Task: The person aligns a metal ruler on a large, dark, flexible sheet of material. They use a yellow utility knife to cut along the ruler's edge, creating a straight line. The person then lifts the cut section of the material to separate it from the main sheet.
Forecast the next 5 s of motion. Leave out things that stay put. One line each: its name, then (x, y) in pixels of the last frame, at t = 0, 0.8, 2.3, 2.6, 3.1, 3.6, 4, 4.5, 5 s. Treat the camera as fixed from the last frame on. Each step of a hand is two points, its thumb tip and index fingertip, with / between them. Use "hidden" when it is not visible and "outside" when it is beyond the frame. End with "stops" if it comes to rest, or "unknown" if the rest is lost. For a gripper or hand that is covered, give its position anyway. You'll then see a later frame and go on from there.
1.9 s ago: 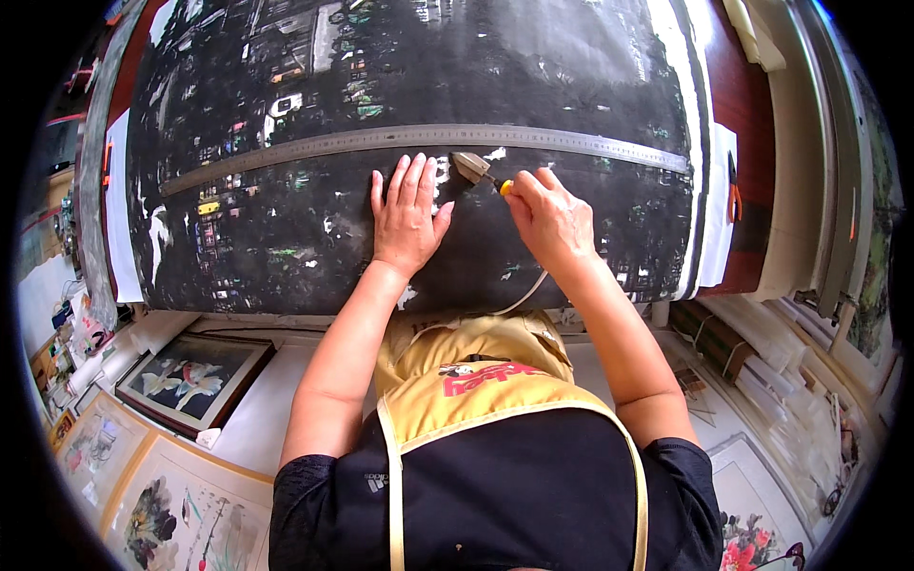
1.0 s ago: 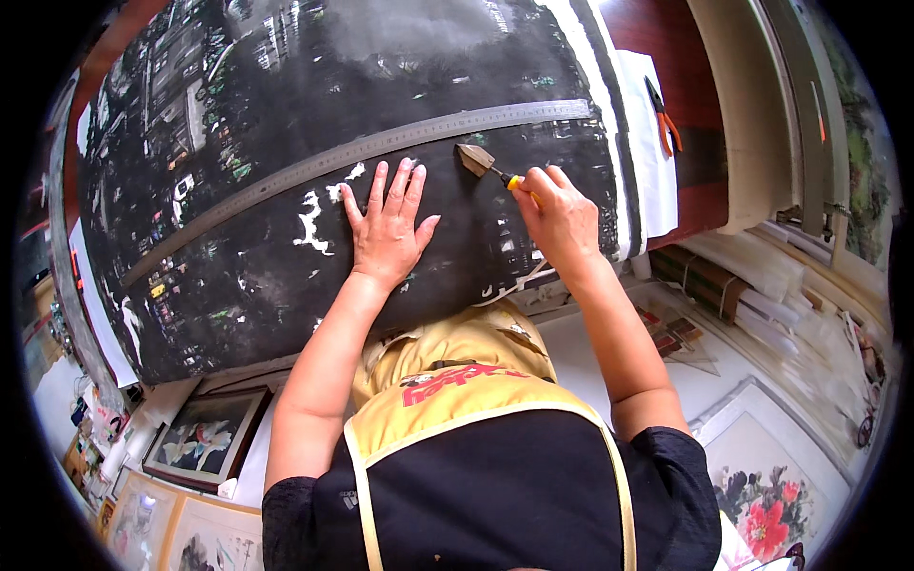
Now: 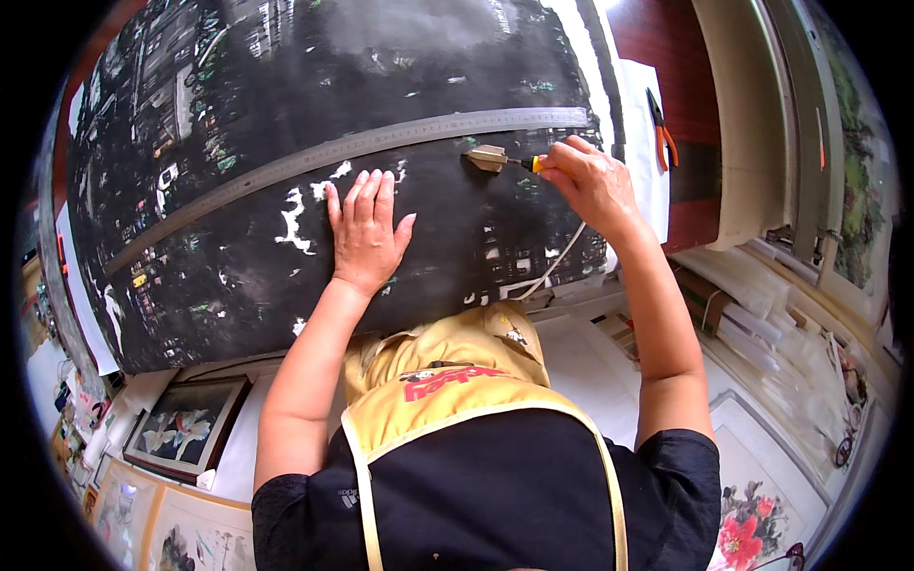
small tacking iron with yellow handle: (520, 163) (610, 154) (647, 157) (670, 159) (684, 177) (714, 229) (700, 196) (708, 216) (708, 216)
long metal ruler: (326, 153) (326, 153) (326, 153) (326, 153) (326, 153) (326, 153) (326, 153) (326, 153) (258, 161)
left hand: (409, 217)/(391, 174) (502, 198)/(493, 152) (491, 214)/(485, 172) (521, 229)/(521, 185) (539, 233)/(549, 190) (563, 229)/(582, 189) (521, 226)/(523, 180) (411, 250)/(376, 222) (313, 302)/(281, 317)
right hand: (547, 171)/(555, 166) (625, 160)/(629, 157) (660, 167)/(665, 166) (677, 171)/(683, 170) (690, 194)/(695, 190) (706, 243)/(712, 237) (693, 212)/(700, 203) (671, 182)/(687, 167) (500, 122)/(496, 93)

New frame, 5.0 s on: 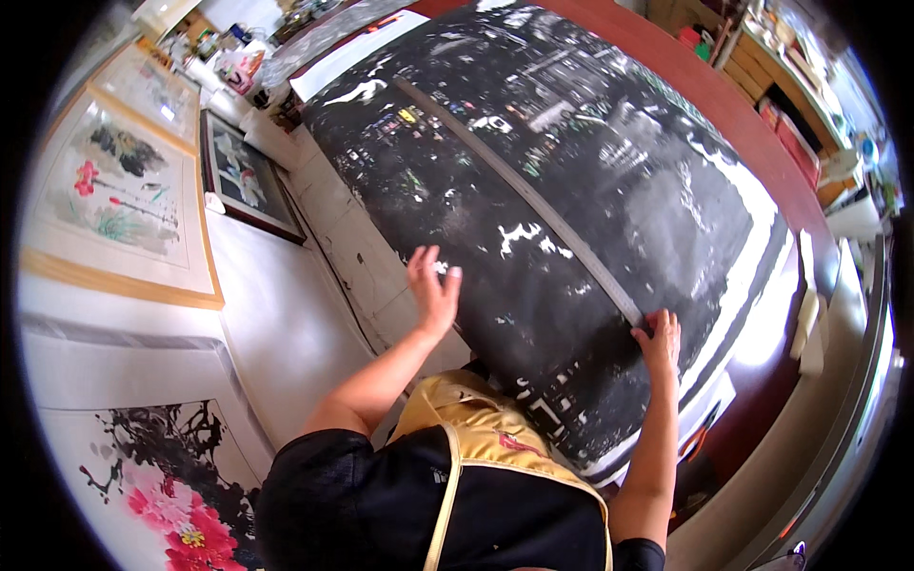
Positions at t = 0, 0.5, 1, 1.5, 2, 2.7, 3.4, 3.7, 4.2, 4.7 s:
long metal ruler: (526, 191) (506, 180) (558, 161) (567, 171) hidden hidden hidden hidden hidden hidden
large dark ink painting sheet: (543, 200) (524, 192) (529, 203) (552, 199) (603, 191) (608, 177) (622, 208) (623, 208) (622, 205) (594, 162)
left hand: (454, 273)/(432, 251) (396, 271)/(432, 272) (364, 258)/(377, 252) (395, 153)/(399, 148) (523, 29)/(522, 36) outside (564, 22)/(561, 29) (560, 19)/(558, 25) (542, 8)/(545, 10) (613, 60)/(609, 68)
right hand: (636, 335)/(652, 319) (640, 329)/(657, 323) (660, 313)/(675, 306) (649, 362)/(666, 341) (666, 438)/(745, 371) (738, 345)/(789, 309) (752, 357)/(795, 329) (750, 368)/(788, 342) (744, 391)/(779, 372) (733, 402)/(763, 375)

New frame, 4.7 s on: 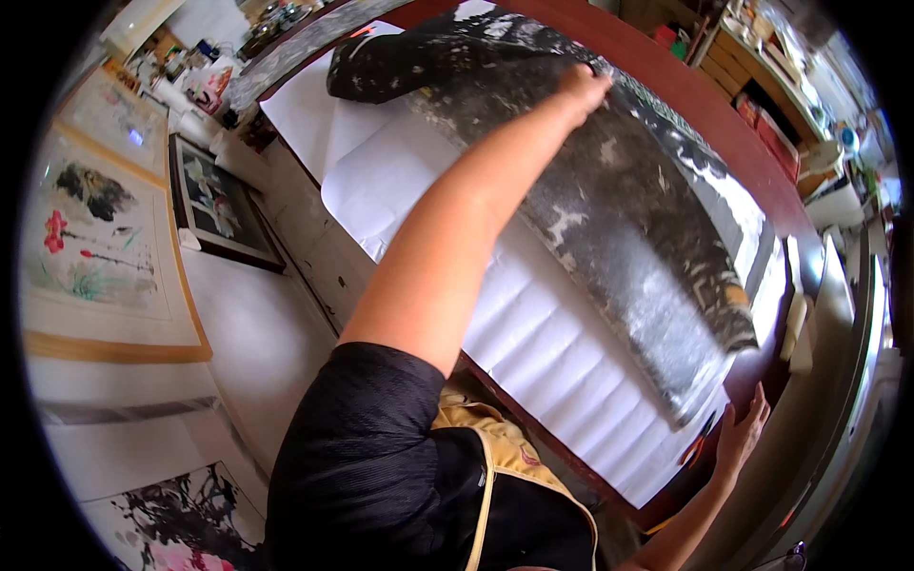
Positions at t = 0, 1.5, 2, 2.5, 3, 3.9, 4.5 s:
large dark ink painting sheet: (593, 186) (530, 148) (503, 118) (500, 102) (442, 68) (435, 61) (436, 61)
left hand: (617, 84)/(611, 91) (363, 169)/(366, 147) (339, 158)/(332, 144) (358, 155)/(359, 138) (364, 86)/(391, 93) (317, 43)/(331, 39) (311, 68)/(333, 63)
right hand: (737, 413)/(764, 386) (606, 235)/(608, 207) (511, 111)/(502, 89) (489, 43)/(500, 40) (456, 15)/(443, 12) (443, 10)/outside (434, 11)/outside

